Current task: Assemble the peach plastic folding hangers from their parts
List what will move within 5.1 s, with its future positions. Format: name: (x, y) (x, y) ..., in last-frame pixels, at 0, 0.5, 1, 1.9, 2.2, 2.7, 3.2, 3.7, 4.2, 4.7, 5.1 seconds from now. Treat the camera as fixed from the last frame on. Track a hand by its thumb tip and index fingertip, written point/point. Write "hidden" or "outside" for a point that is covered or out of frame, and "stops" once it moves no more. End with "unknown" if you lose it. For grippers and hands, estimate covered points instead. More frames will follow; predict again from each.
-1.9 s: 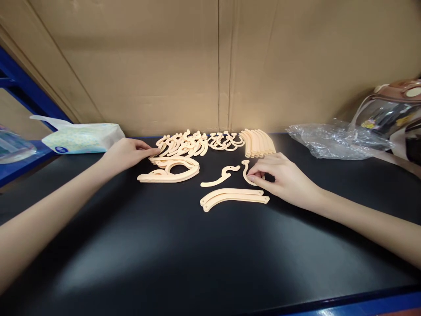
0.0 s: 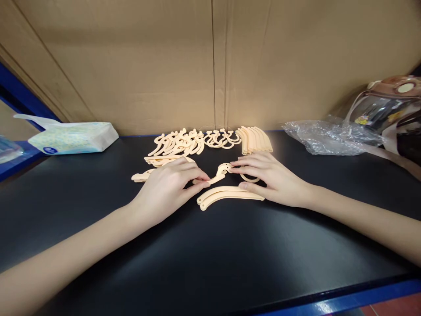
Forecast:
peach plastic hanger hook: (243, 177) (243, 177) (243, 177) (243, 177) (245, 177) (246, 178) (249, 183) (258, 181) (253, 156) (251, 160) (252, 168)
long peach hanger arm: (232, 195) (232, 195) (232, 195) (232, 195) (232, 195) (233, 195) (233, 195) (239, 201) (249, 215) (249, 216) (220, 236)
long peach hanger arm: (228, 189) (228, 189) (228, 189) (228, 189) (228, 189) (230, 189) (230, 190) (234, 194) (245, 204) (246, 200) (248, 200)
left hand: (209, 181)/(207, 183) (203, 180)/(208, 177) (202, 180)/(209, 173) (205, 192)/(207, 187) (208, 195)/(211, 191) (221, 203)/(224, 191) (222, 207)/(222, 192) (220, 208)/(215, 203) (229, 210)/(226, 207) (223, 208)/(232, 204) (218, 204)/(230, 202)
right hand: (241, 186)/(229, 175) (241, 185)/(231, 170) (242, 184)/(233, 170) (242, 186)/(235, 182) (249, 170)/(243, 171) (254, 164)/(242, 164) (252, 170)/(245, 170) (258, 165)/(255, 169) (240, 173)/(243, 178) (242, 177)/(244, 183) (246, 192)/(240, 192)

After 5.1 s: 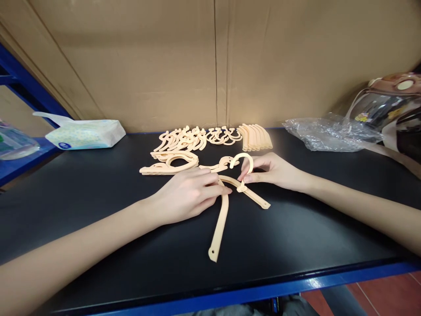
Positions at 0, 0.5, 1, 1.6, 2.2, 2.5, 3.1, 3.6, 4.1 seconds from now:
peach plastic hanger hook: (249, 159) (247, 159) (248, 155) (250, 151) (254, 150) (253, 151) (250, 151) stops
long peach hanger arm: (220, 224) (202, 220) (206, 193) (213, 182) (217, 184) (218, 184) (219, 182) (220, 185) (223, 185)
long peach hanger arm: (247, 190) (253, 186) (259, 188) stops
left hand: (219, 193)/(230, 192) (225, 202)/(219, 196) (217, 193)/(224, 180) (218, 184)/(223, 181) (219, 188)/(232, 178) (220, 188)/(233, 179) (219, 187)/(232, 177) (220, 188)/(233, 178) (214, 186)/(231, 180)
right hand: (244, 183)/(239, 183) (243, 175)/(242, 182) (243, 167)/(245, 175) (247, 165)/(242, 160) (248, 162)/(244, 153) (247, 163)/(242, 151) (247, 162)/(239, 151) (243, 165)/(237, 150) (242, 165)/(239, 150)

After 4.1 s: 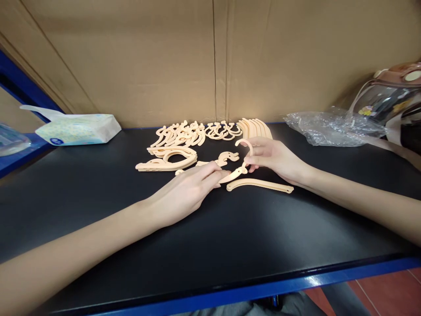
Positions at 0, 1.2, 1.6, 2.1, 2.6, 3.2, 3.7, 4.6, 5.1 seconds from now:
peach plastic hanger hook: (250, 147) (251, 149) (251, 149) (251, 150) (247, 152) (226, 137) (226, 142) (223, 146) (225, 152)
long peach hanger arm: (222, 181) (223, 181) (223, 180) (223, 180) (216, 187) (206, 182) (204, 192) (191, 202) (192, 204)
long peach hanger arm: (261, 183) (261, 183) (261, 183) (261, 183) (261, 183) (255, 181) (244, 175) (243, 179) (241, 180)
left hand: (212, 183)/(230, 176) (211, 184)/(230, 173) (213, 183)/(228, 176) (214, 183)/(227, 178) (219, 189)/(228, 176) (217, 183)/(217, 173) (225, 178)/(225, 172) (223, 179)/(224, 183) (224, 175)/(230, 175)
right hand: (242, 160)/(239, 144) (242, 159)/(236, 140) (242, 159)/(236, 141) (242, 161)/(235, 142) (242, 165)/(232, 143) (243, 192)/(239, 170) (243, 177)/(243, 179) (237, 184)/(240, 185) (235, 187)/(237, 182)

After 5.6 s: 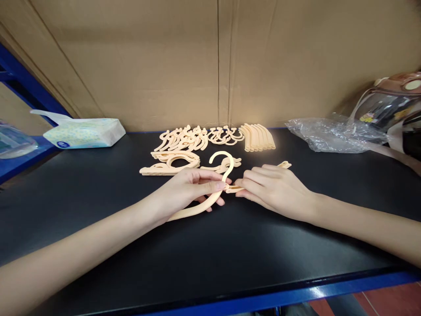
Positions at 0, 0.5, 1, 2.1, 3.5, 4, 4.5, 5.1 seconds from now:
peach plastic hanger hook: (230, 159) (229, 155) (232, 161) (232, 158) (228, 158) (229, 161) (234, 166) (244, 178)
long peach hanger arm: (195, 210) (194, 207) (195, 210) (196, 208) (158, 196) (210, 202) (230, 193) (243, 192)
long peach hanger arm: (245, 187) (244, 187) (245, 185) (242, 191) (236, 160) (235, 160) (237, 159) (242, 172)
left hand: (231, 185)/(232, 185) (227, 182)/(231, 181) (230, 187)/(232, 189) (227, 191)/(229, 190) (223, 194)/(208, 201) (231, 207)/(214, 205) (223, 192)/(223, 190) (225, 194)/(229, 192)
right hand: (237, 192)/(247, 189) (236, 194)/(239, 188) (236, 190)/(241, 187) (238, 198)/(241, 192) (245, 180)/(242, 168) (240, 190)/(236, 182) (253, 174)/(247, 176) (257, 173)/(246, 172)

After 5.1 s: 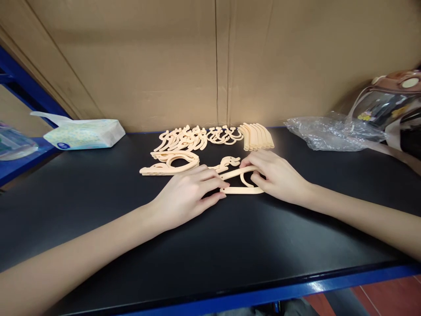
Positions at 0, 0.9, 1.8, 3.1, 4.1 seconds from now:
peach plastic hanger hook: (243, 177) (248, 177) (253, 159) (246, 160) (244, 162)
long peach hanger arm: (242, 190) (250, 189) (248, 177) (242, 185) (241, 188)
long peach hanger arm: (241, 171) (244, 172) (253, 154) (250, 153) (249, 154)
small peach hanger clip piece: (222, 168) (222, 168) (224, 177) (218, 183) (217, 187)
left hand: (225, 193)/(229, 191) (220, 184)/(223, 183) (209, 176)/(207, 178) (216, 187)/(213, 190) (209, 191)/(210, 198)
right hand: (255, 172)/(245, 171) (257, 169)/(248, 172) (246, 181)/(254, 179) (243, 190)/(241, 185) (242, 193)/(240, 186)

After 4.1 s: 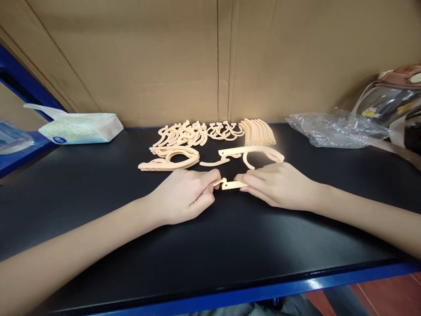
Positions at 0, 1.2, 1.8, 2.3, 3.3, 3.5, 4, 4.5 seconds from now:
peach plastic hanger hook: (245, 157) (245, 159) (245, 156) (245, 156) (243, 158) (242, 160) (241, 164) (239, 165)
long peach hanger arm: (242, 184) (242, 187) (241, 183) (242, 183) (240, 187) (240, 188) (240, 190) (239, 193)
long peach hanger arm: (251, 149) (250, 151) (251, 148) (250, 149) (248, 150) (248, 151) (246, 156) (246, 157)
small peach hanger clip piece: (218, 183) (217, 191) (219, 175) (218, 180) (218, 188) (218, 189) (219, 191) (219, 192)
left hand: (209, 186)/(210, 194) (224, 197)/(209, 197) (221, 176)/(208, 189) (219, 184)/(209, 192) (228, 194)/(211, 191) (227, 195)/(210, 192) (226, 197)/(208, 190) (227, 199)/(207, 193)
right hand: (243, 189)/(240, 182) (245, 190)/(242, 184) (242, 185)/(241, 181) (241, 187)/(239, 182) (241, 190)/(235, 183) (241, 191)/(235, 183) (242, 193)/(236, 189) (241, 195)/(235, 191)

